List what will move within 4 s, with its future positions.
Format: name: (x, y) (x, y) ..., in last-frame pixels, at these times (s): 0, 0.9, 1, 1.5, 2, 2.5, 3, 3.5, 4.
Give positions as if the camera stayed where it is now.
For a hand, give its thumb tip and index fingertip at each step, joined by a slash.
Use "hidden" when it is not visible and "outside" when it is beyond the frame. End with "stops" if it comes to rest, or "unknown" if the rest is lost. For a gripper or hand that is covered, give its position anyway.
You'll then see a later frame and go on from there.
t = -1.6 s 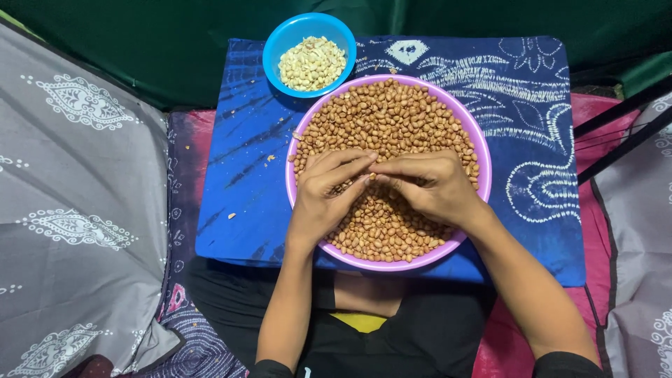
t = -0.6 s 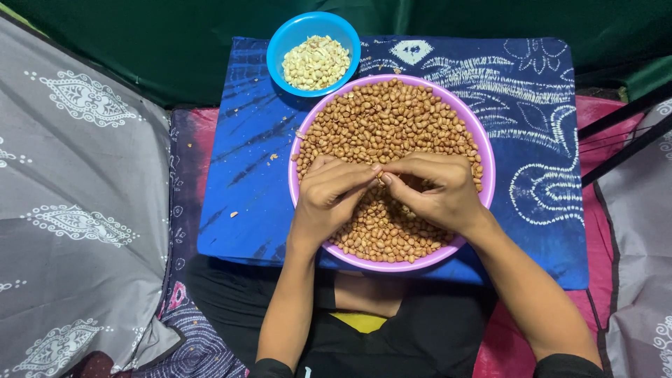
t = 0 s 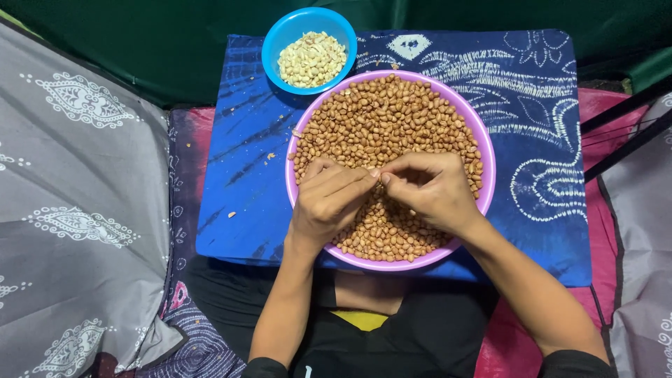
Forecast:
left hand: (374, 180)/(378, 183) (373, 185)/(374, 179) (371, 181)/(373, 178) (370, 180)/(374, 180) (374, 183)/(376, 186) (378, 184)/(381, 187) (380, 185)/(384, 184) (364, 171)/(372, 167) (368, 171)/(372, 166)
right hand: (384, 178)/(380, 176) (385, 183)/(378, 177) (384, 181)/(374, 176) (387, 179)/(369, 183) (384, 182)/(374, 197) (384, 184)/(376, 196) (385, 181)/(379, 194) (397, 175)/(380, 181) (383, 179)/(379, 172)

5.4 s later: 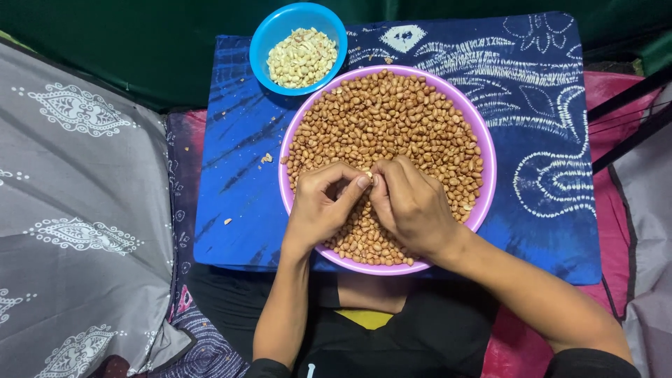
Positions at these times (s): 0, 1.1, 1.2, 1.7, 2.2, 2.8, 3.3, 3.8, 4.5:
right hand: (382, 175)/(372, 171) (377, 173)/(370, 172) (374, 175)/(369, 170) (371, 183)/(361, 179) (372, 181)/(364, 181) (373, 186)/(366, 190) (382, 184)/(370, 176) (374, 180)/(369, 178) (387, 175)/(376, 184)

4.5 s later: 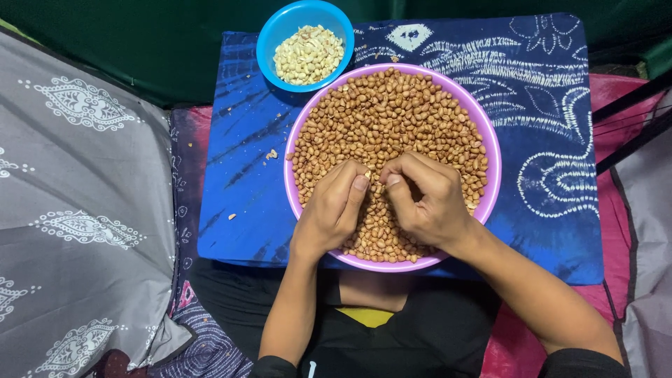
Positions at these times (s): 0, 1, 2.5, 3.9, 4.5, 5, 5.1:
left hand: (360, 175)/(370, 186) (369, 179)/(370, 186) (363, 177)/(377, 179) (377, 182)/(374, 187) (374, 178)/(372, 182) stops
right hand: (392, 172)/(380, 181) (381, 180)/(374, 179) (380, 182)/(372, 178) (384, 175)/(375, 173) stops

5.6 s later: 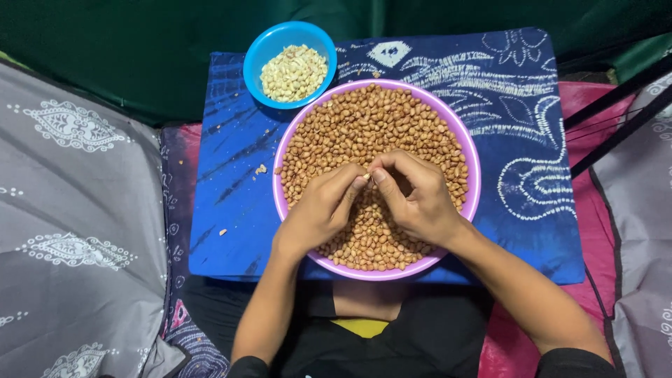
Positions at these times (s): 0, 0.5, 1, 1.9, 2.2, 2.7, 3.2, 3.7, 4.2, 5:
peanut: (366, 176) (379, 151) (382, 160) (383, 165) (382, 166) (380, 164) (384, 163) (383, 165) stops
left hand: (360, 179)/(370, 187) (370, 154)/(378, 157) (378, 164)/(370, 168) (377, 169)/(372, 167) (376, 172)/(372, 171) (374, 168)/(373, 168) (383, 174)/(372, 170) (383, 172)/(374, 167) (377, 170)/(370, 171) (377, 172)/(372, 164)
right hand: (376, 169)/(369, 172) (389, 154)/(386, 149) (387, 156)/(383, 159) (391, 158)/(384, 160) (389, 160)/(383, 162) (389, 159)/(384, 159) (391, 155)/(386, 156) (388, 158)/(385, 158) stops

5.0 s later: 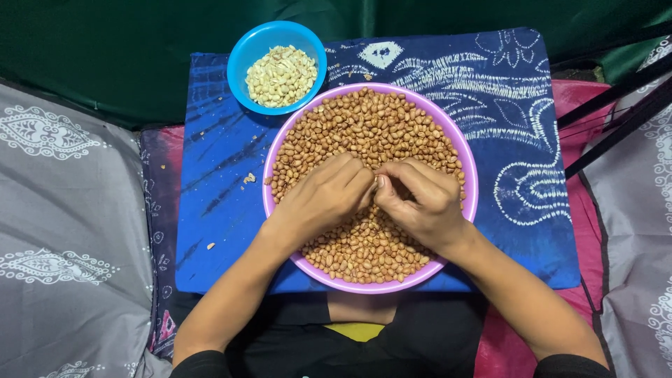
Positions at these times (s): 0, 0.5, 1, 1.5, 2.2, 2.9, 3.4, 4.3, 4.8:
left hand: (372, 183)/(365, 175) (370, 182)/(362, 175) (373, 185)/(366, 181) (361, 174)/(357, 176) (360, 173)/(361, 177) (371, 180)/(373, 180) (368, 173)/(367, 172) (358, 179)/(373, 184) (375, 188)/(384, 181)
right hand: (381, 174)/(379, 175) (381, 175)/(377, 174) (386, 172)/(379, 177) (376, 179)/(373, 169) (382, 176)/(371, 173) (386, 178)/(381, 180) (386, 179)/(382, 180) (384, 191)/(380, 180) (410, 182)/(395, 185)

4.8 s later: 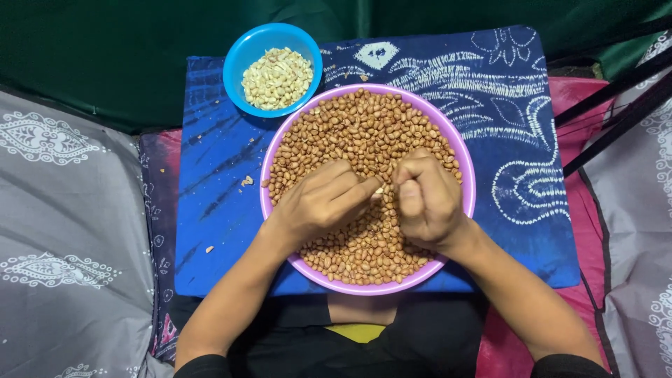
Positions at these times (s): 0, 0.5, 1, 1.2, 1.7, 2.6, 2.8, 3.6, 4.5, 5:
peanut: (379, 190) (367, 179) (368, 183) (367, 182) (374, 184) (372, 179) (373, 176) (377, 180) (381, 189) (371, 180)
left hand: (373, 187)/(382, 180) (361, 183)/(373, 170) (367, 187)/(372, 169) (362, 182)/(366, 175) (369, 179)/(358, 186) (368, 175)/(362, 175) (364, 170)/(362, 168) (367, 175)/(372, 168) (376, 183)/(383, 175) (359, 170)/(371, 164)
right hand: (408, 180)/(393, 183) (380, 182)/(376, 180) (379, 182)/(374, 178) (380, 180)/(374, 177) (381, 181)/(376, 181) (392, 179)/(382, 179) (387, 183)/(379, 179) (388, 172)/(381, 175) (389, 176)/(385, 190) (385, 177)/(378, 181)

